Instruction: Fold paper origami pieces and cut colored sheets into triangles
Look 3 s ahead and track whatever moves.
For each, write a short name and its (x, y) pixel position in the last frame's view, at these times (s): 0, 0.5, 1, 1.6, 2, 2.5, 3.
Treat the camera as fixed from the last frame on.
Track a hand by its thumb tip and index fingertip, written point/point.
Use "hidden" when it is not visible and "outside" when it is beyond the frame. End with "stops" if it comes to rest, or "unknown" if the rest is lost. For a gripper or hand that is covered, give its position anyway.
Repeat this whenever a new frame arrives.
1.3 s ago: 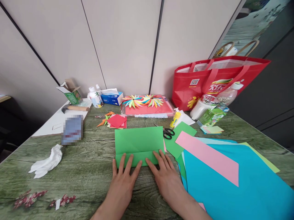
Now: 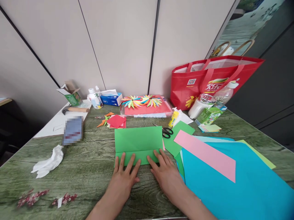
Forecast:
left hand: (134, 175)/(141, 162) (134, 178)/(143, 164) (136, 180)/(143, 164) (138, 182)/(143, 164) stops
right hand: (154, 168)/(148, 158) (153, 169)/(147, 159) (152, 170)/(147, 159) (150, 169)/(147, 159) (150, 167)/(148, 158) (149, 165)/(149, 160) (145, 160)/(144, 162)

